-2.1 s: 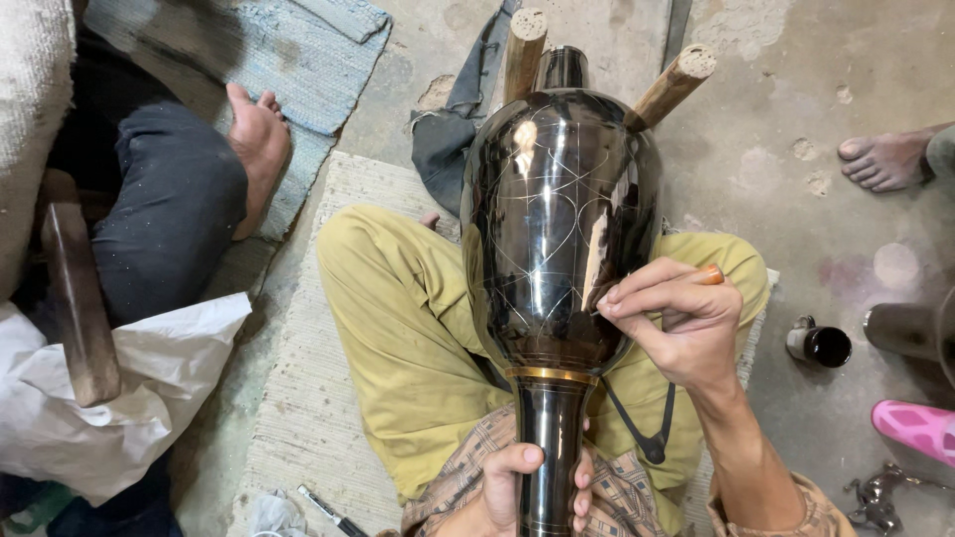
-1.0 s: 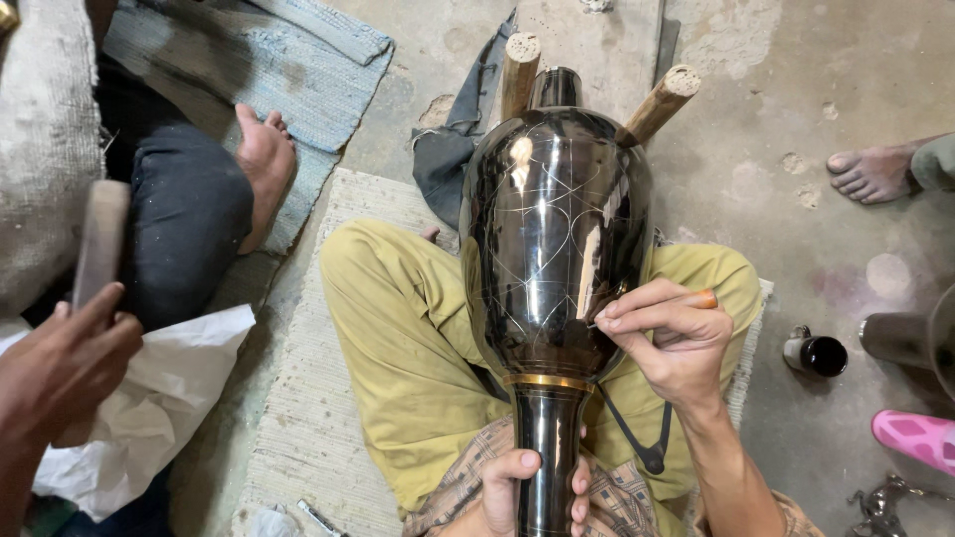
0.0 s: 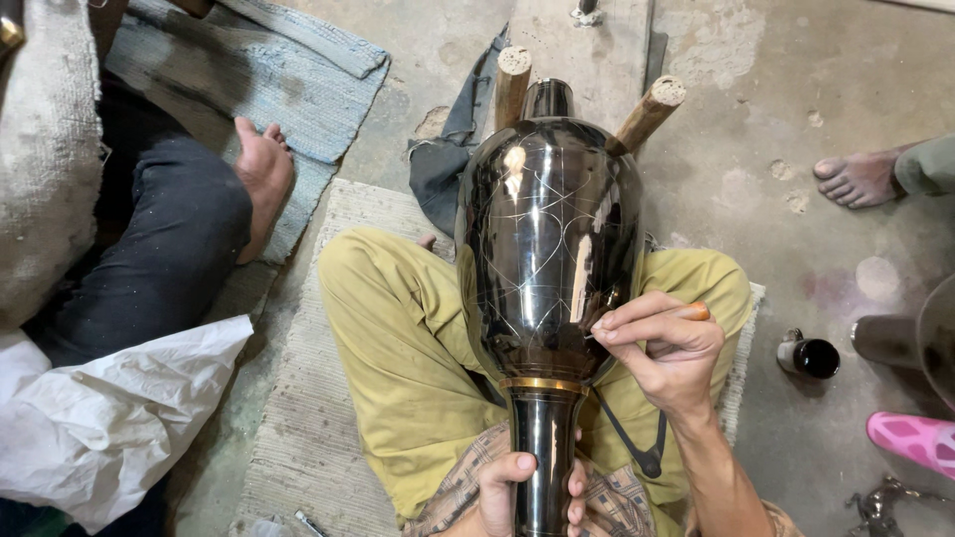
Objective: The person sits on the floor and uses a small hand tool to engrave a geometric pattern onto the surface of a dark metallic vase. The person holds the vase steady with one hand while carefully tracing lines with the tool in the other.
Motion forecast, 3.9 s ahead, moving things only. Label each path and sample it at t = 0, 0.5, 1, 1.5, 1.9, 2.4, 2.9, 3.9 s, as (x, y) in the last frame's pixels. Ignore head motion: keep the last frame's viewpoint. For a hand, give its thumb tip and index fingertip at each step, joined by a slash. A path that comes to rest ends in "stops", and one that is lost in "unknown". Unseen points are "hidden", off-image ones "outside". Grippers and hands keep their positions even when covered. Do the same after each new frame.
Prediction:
orange-handled engraving tool: (649, 322) (650, 322) (648, 323) (649, 326) (651, 335) (650, 339) (653, 341) (653, 352)
left hand: (528, 456)/(577, 431) (551, 464)/(562, 430) stops

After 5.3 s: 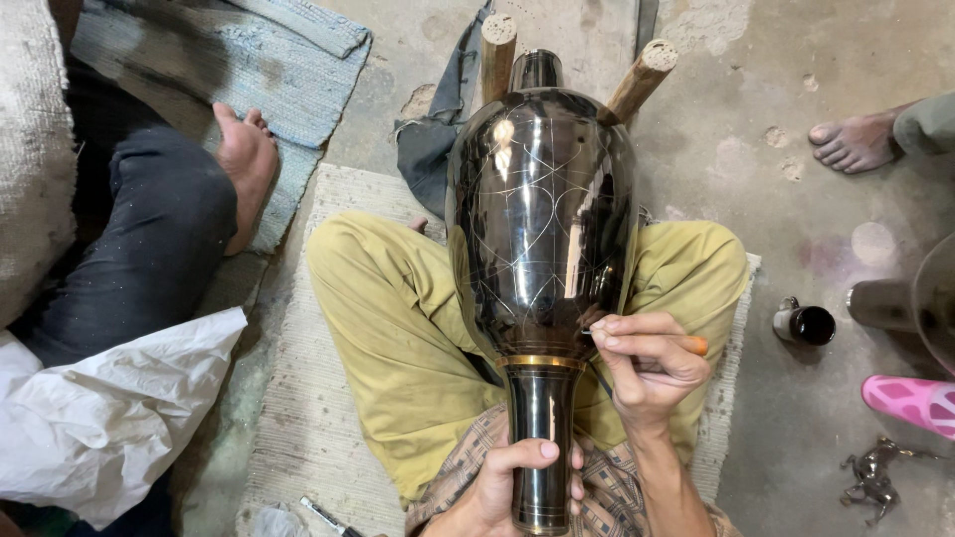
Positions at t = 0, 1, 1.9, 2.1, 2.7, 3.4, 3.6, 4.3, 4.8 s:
orange-handled engraving tool: (646, 337) (646, 345) (644, 351) (644, 347) (676, 340) (659, 304) stops
left hand: (552, 443)/(559, 417) (550, 441)/(565, 430) (550, 445)/(573, 434) (552, 442)/(580, 446) (535, 444)/(586, 407) (534, 452)/(584, 414) (533, 452)/(584, 413) (535, 449)/(585, 411) (541, 446)/(591, 411)
right hand: (598, 334)/(610, 340) (596, 336)/(608, 345) (594, 343)/(602, 352) (595, 343)/(603, 350) (639, 341)/(652, 341) (613, 299)/(630, 289) stops

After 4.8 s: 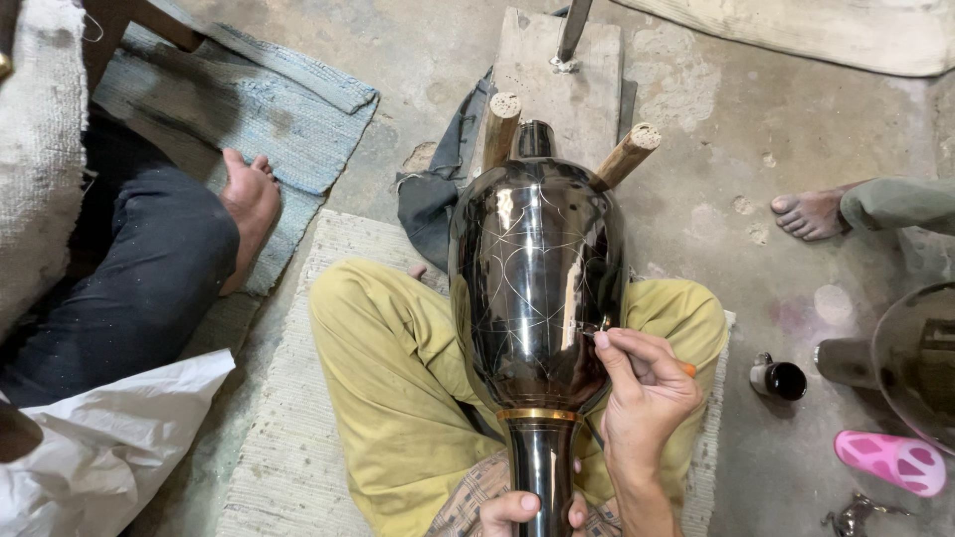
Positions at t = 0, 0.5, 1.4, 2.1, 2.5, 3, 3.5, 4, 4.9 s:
orange-handled engraving tool: (642, 351) (643, 353) (638, 357) (637, 360) (636, 365) (635, 368) (624, 374) stops
left hand: (534, 491)/(580, 454) (532, 491)/(578, 455) (530, 498)/(576, 462) (536, 497)/(581, 460) (537, 495)/(581, 460) (540, 488)/(584, 460) (540, 486)/(577, 483) (536, 491)/(575, 464) (538, 488)/(579, 462)
right hand: (602, 341)/(615, 334) (603, 342)/(617, 335) (596, 347)/(609, 343) (596, 346)/(610, 344) (595, 349)/(604, 349) (591, 350)/(600, 353) (580, 360)/(590, 365) (579, 359)/(586, 364) (574, 368)/(582, 372)

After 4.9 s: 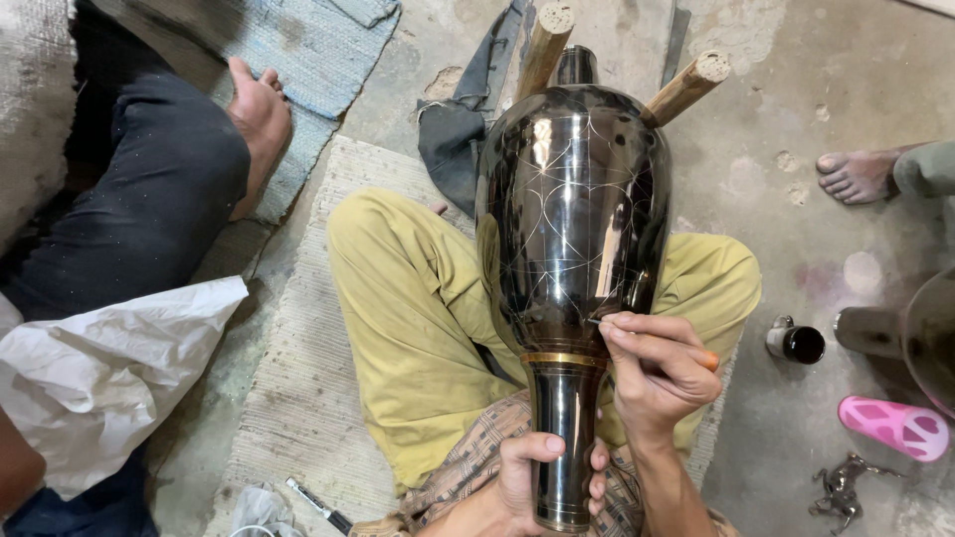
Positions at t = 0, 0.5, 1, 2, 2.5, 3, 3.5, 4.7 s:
orange-handled engraving tool: (657, 339) (652, 341) (650, 341) (649, 342) (647, 348) (700, 296) (664, 260) (658, 253)
left hand: (554, 442)/(595, 418) (553, 443)/(593, 414) (552, 441)/(594, 413) (547, 440)/(591, 412) (547, 445)/(591, 416) (531, 454)/(593, 422) (536, 437)/(587, 409) (535, 437)/(585, 411)
right hand: (606, 325)/(617, 329) (602, 329)/(612, 336) (600, 328)/(608, 335) (598, 334)/(604, 340) (594, 346)/(601, 354) (657, 307)/(671, 303) (618, 280)/(622, 266) (606, 274)/(609, 273)

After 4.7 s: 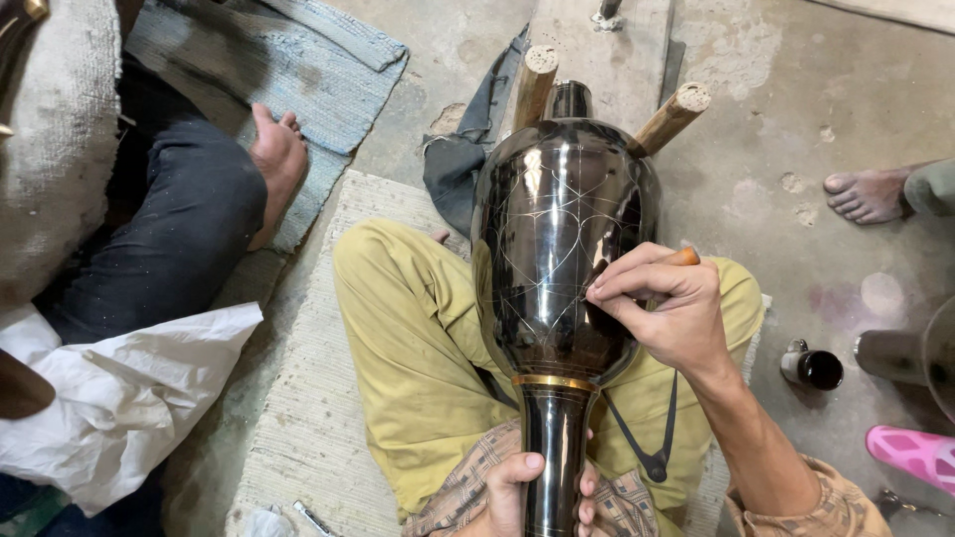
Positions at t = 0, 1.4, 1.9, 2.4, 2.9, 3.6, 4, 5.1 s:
orange-handled engraving tool: (643, 272) (649, 290) (651, 295) (650, 300) (658, 308) (660, 319) (660, 327) (658, 343)
right hand: (595, 293)/(595, 291) (597, 307)/(605, 309) (602, 309)/(610, 309) (602, 311)/(609, 313) (610, 322)/(618, 324) (610, 326)/(619, 331) (610, 331)/(621, 335) (608, 338)/(619, 347)

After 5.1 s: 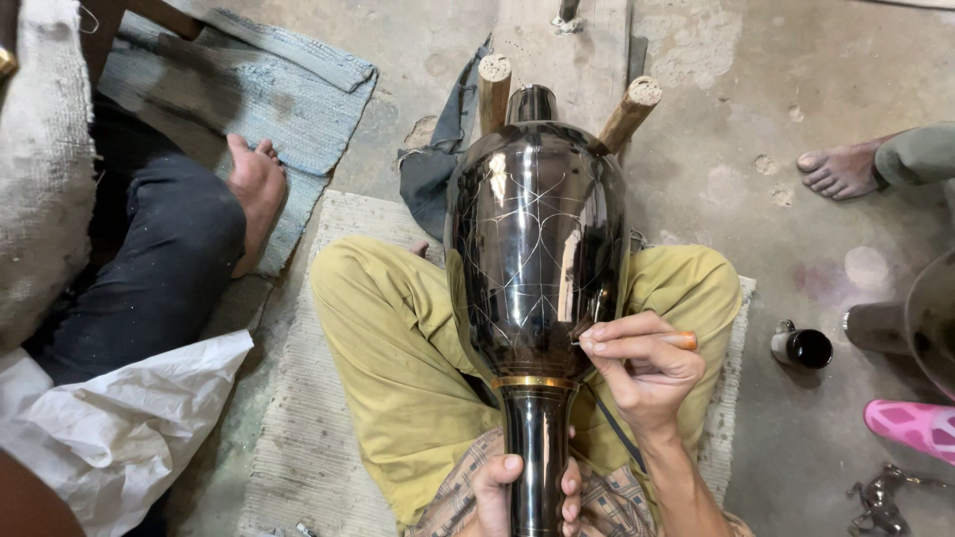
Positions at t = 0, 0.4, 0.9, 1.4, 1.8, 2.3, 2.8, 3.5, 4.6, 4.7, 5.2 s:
dark metallic vase: (536, 280) (536, 280) (536, 281) (536, 282) (536, 280) (532, 281) (528, 296) (534, 303) (538, 289) (537, 289) (529, 319)
orange-handled engraving tool: (636, 342) (637, 345) (635, 353) (636, 359) (635, 364) (626, 368) (725, 356) (767, 388) hidden hidden hidden
black metal divider compass: (631, 449) (631, 449) (631, 449) (631, 449) (631, 449) (631, 449) (631, 449) (631, 449) (754, 437) (753, 453) (727, 452)
left hand: (512, 456)/(569, 426) (513, 455)/(569, 425) (513, 456)/(567, 426) (513, 458)/(567, 428) (511, 454)/(566, 425) (505, 454)/(562, 425) (496, 464)/(556, 432) (501, 470)/(558, 434) (444, 224)/(423, 198) (446, 210)/(430, 191) (443, 205)/(452, 199)
right hand: (586, 340)/(596, 348) (589, 342)/(597, 350) (586, 348)/(597, 355) (588, 352)/(599, 359) (584, 356)/(595, 367) (575, 364)/(584, 373) (684, 353)/(700, 354) (732, 381)/(738, 383) (753, 422)/(762, 429) (759, 427)/(768, 435) (740, 412)/(747, 414)

